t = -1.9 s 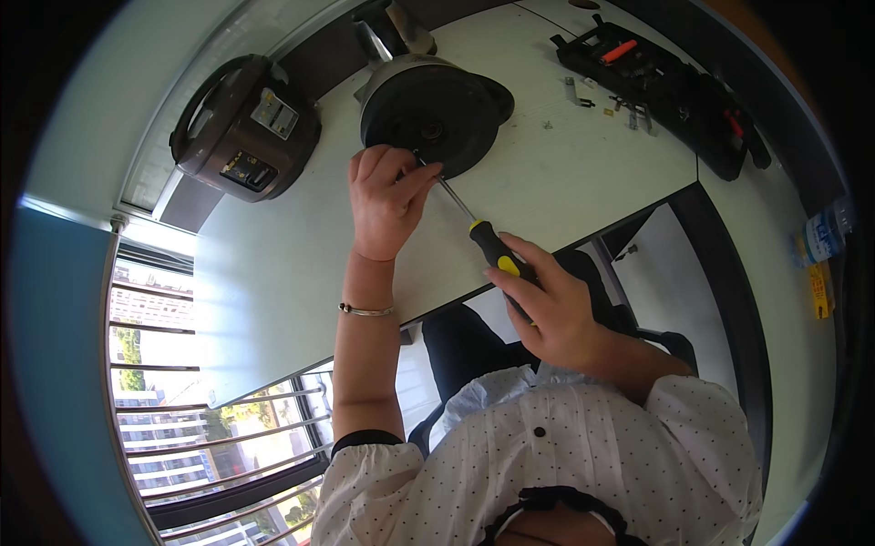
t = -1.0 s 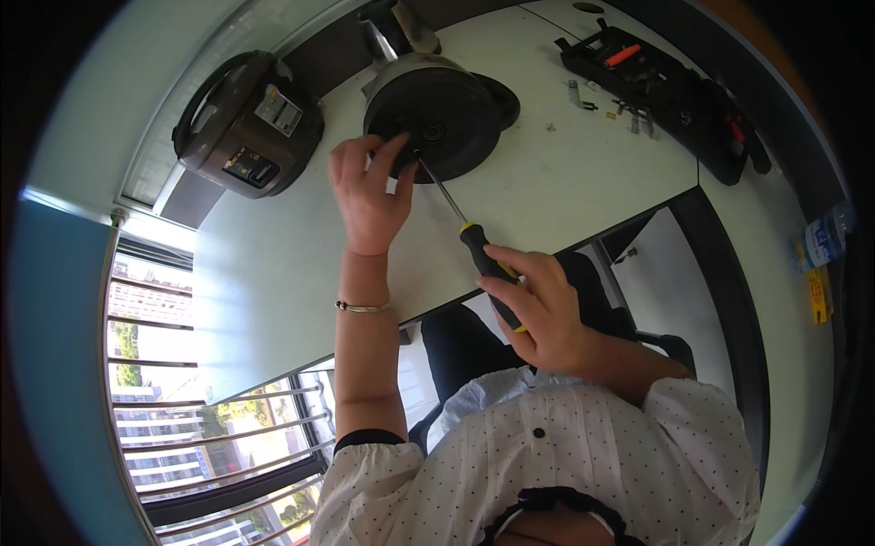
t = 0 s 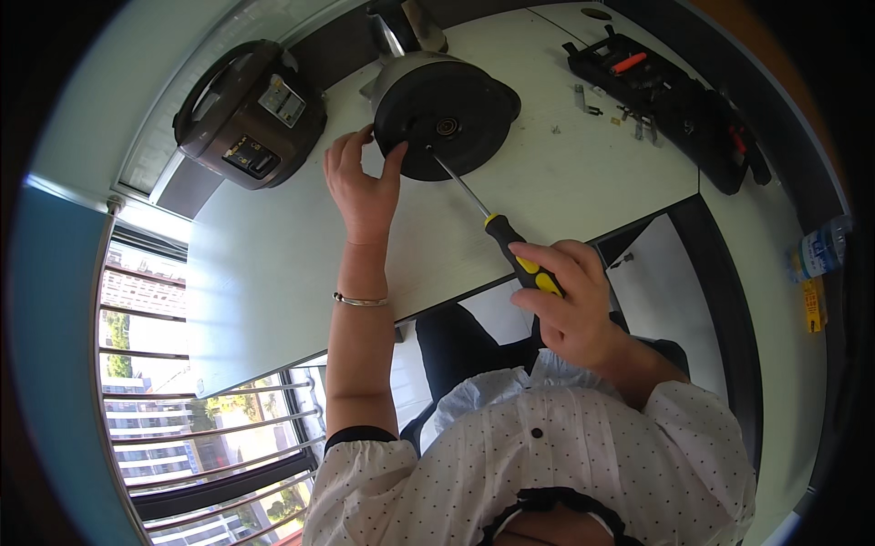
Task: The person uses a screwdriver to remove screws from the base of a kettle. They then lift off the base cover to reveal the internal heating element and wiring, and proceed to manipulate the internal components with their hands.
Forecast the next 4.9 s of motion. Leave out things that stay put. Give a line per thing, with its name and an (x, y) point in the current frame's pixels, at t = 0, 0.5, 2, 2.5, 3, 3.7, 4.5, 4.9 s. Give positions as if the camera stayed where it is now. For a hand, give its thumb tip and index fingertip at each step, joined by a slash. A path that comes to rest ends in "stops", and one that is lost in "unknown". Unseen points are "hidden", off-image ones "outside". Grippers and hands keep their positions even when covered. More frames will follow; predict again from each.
black and yellow screwdriver: (503, 233) (502, 229) (497, 240) (502, 237) (495, 240) (492, 239) (487, 238) (483, 236)
left hand: (402, 148)/(375, 130) (444, 180)/(460, 157) (445, 181)/(452, 169) (442, 175)/(443, 167) (438, 176)/(437, 168) (437, 174)/(435, 168) (441, 181)/(442, 169) (444, 178)/(440, 167)
right hand: (534, 296)/(523, 295) (528, 295)/(523, 291) (508, 301)/(499, 268) (516, 293)/(518, 250) (516, 300)/(505, 270) (514, 300)/(503, 270) (497, 314)/(502, 251) (502, 310)/(494, 276)

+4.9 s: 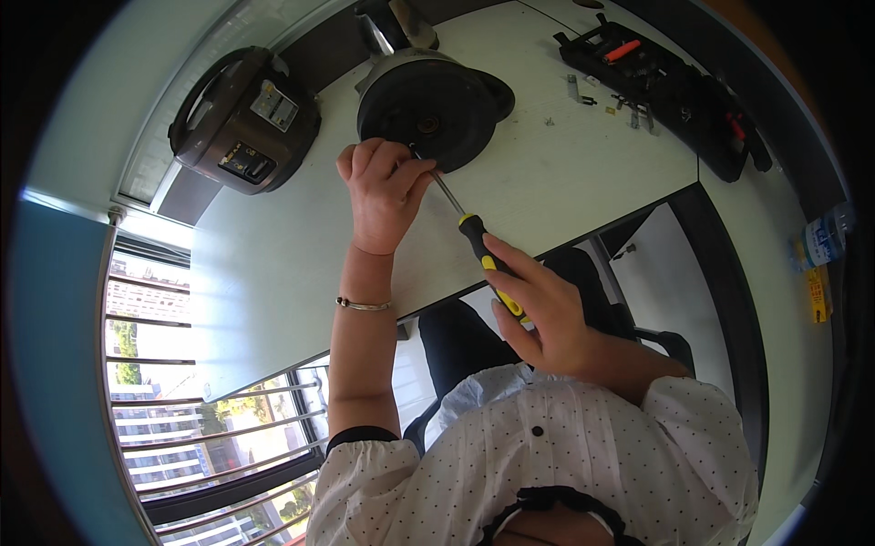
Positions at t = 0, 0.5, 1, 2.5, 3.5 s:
black and yellow screwdriver: (476, 233) (477, 234) (469, 240) (481, 239) (517, 246)
right hand: (497, 307)/(487, 273) (489, 313)/(494, 257) (494, 308)/(473, 288) (495, 299)/(491, 261) (539, 304)/(539, 268)

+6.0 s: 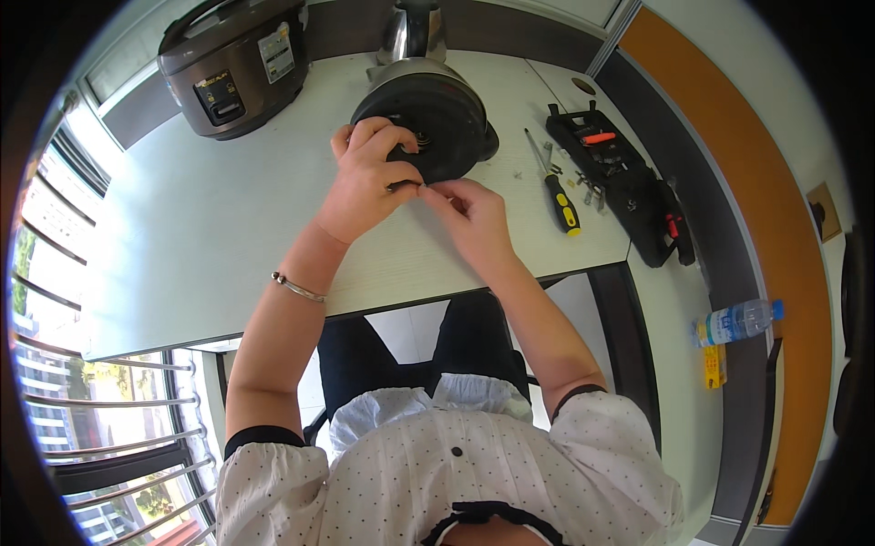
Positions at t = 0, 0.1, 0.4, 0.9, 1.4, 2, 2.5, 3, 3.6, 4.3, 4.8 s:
round black kettle base cover: (420, 130) (422, 130) (419, 130) (417, 131) (415, 133) (407, 135) (405, 140) (410, 152) (426, 173) (428, 212) (433, 222)
small metal screw: (418, 187) (418, 185) (419, 188) (511, 178) (516, 178) (523, 177) (523, 177) hidden hidden hidden hidden
left hand: (415, 190)/(411, 183) (416, 189)/(411, 183) (418, 196)/(410, 183) (419, 202)/(414, 178) (403, 195)/(401, 175) (389, 153)/(387, 111) (376, 144)/(359, 95) (383, 163)/(384, 110) (398, 206)/(404, 162) (406, 271)/(423, 243) (412, 283)/(418, 251)
right hand: (430, 197)/(433, 193) (425, 195)/(429, 194) (423, 190)/(425, 196) (512, 182)/(514, 181) (506, 185)/(513, 185) (461, 170)/(480, 124) (464, 174)/(482, 126) (478, 173)/(480, 136) (481, 150)/(471, 146) (473, 157)/(472, 155) (484, 162)/(488, 147)

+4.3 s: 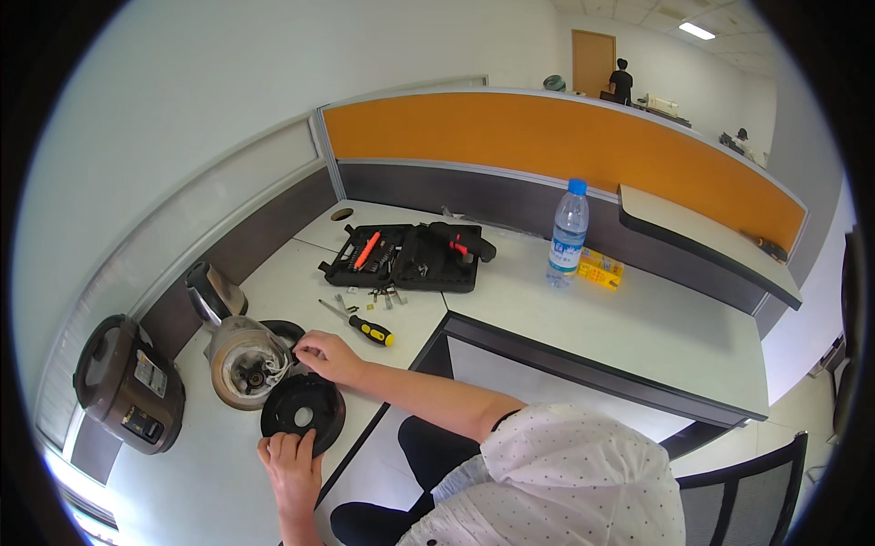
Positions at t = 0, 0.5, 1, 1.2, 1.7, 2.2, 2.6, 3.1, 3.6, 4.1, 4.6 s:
left hand: (322, 459)/(311, 436) (325, 464)/(310, 444) (220, 382)/(200, 377) (223, 385)/(210, 383) (224, 392)/(230, 401) (219, 395)/(224, 401) stops
right hand: (298, 358)/(298, 356) (306, 354)/(302, 342) (277, 341)/(278, 318) (265, 331)/(269, 319) (268, 329)/(269, 320) (271, 341)/(266, 325) (276, 345)/(266, 325) stops

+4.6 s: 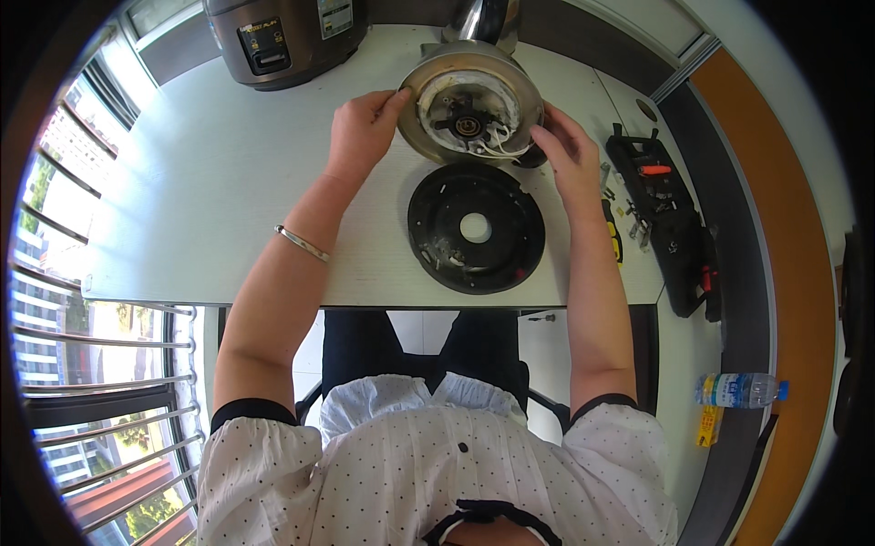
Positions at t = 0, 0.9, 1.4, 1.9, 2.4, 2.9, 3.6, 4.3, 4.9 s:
steel kettle body: (469, 105) (456, 102) (460, 102) (458, 102) (458, 102) (461, 101) (469, 107) (462, 50) (448, 103)
round black kettle base cover: (476, 228) (476, 228) (476, 228) (461, 237) (343, 218) (269, 170) (254, 181) stops
left hand: (407, 94)/(398, 99) (393, 92)/(386, 93) (413, 118)/(399, 132) (431, 146)/(382, 166) (296, 184)/(289, 180) (225, 166)/(218, 172) (419, 127)/(404, 116) (398, 61)/(387, 16) (416, 67)/(434, 35)
right hand: (531, 130)/(538, 102) (527, 126)/(531, 108) (542, 137)/(544, 142) (525, 238)/(527, 223) (483, 178)/(504, 162) (510, 100)/(528, 86) (534, 100)/(535, 90) (527, 95)/(502, 102) (460, 169)/(434, 164)

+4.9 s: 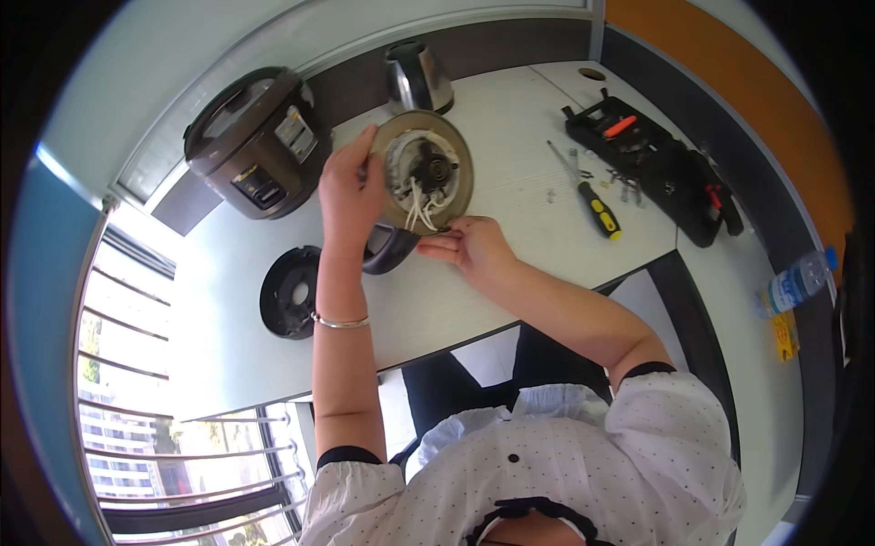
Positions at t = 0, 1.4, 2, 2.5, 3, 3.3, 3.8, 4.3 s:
steel kettle body: (417, 172) (421, 191) (429, 191) (433, 190) (433, 190) (435, 187) (434, 186) hidden
left hand: (375, 160)/(374, 129) (382, 176)/(377, 153) (393, 181)/(388, 157) (399, 183)/(393, 157) stops
right hand: (454, 219)/(433, 224) (455, 183)/(456, 178) (460, 187)/(459, 188) (461, 186)/(461, 189) (461, 184)/(462, 188) stops

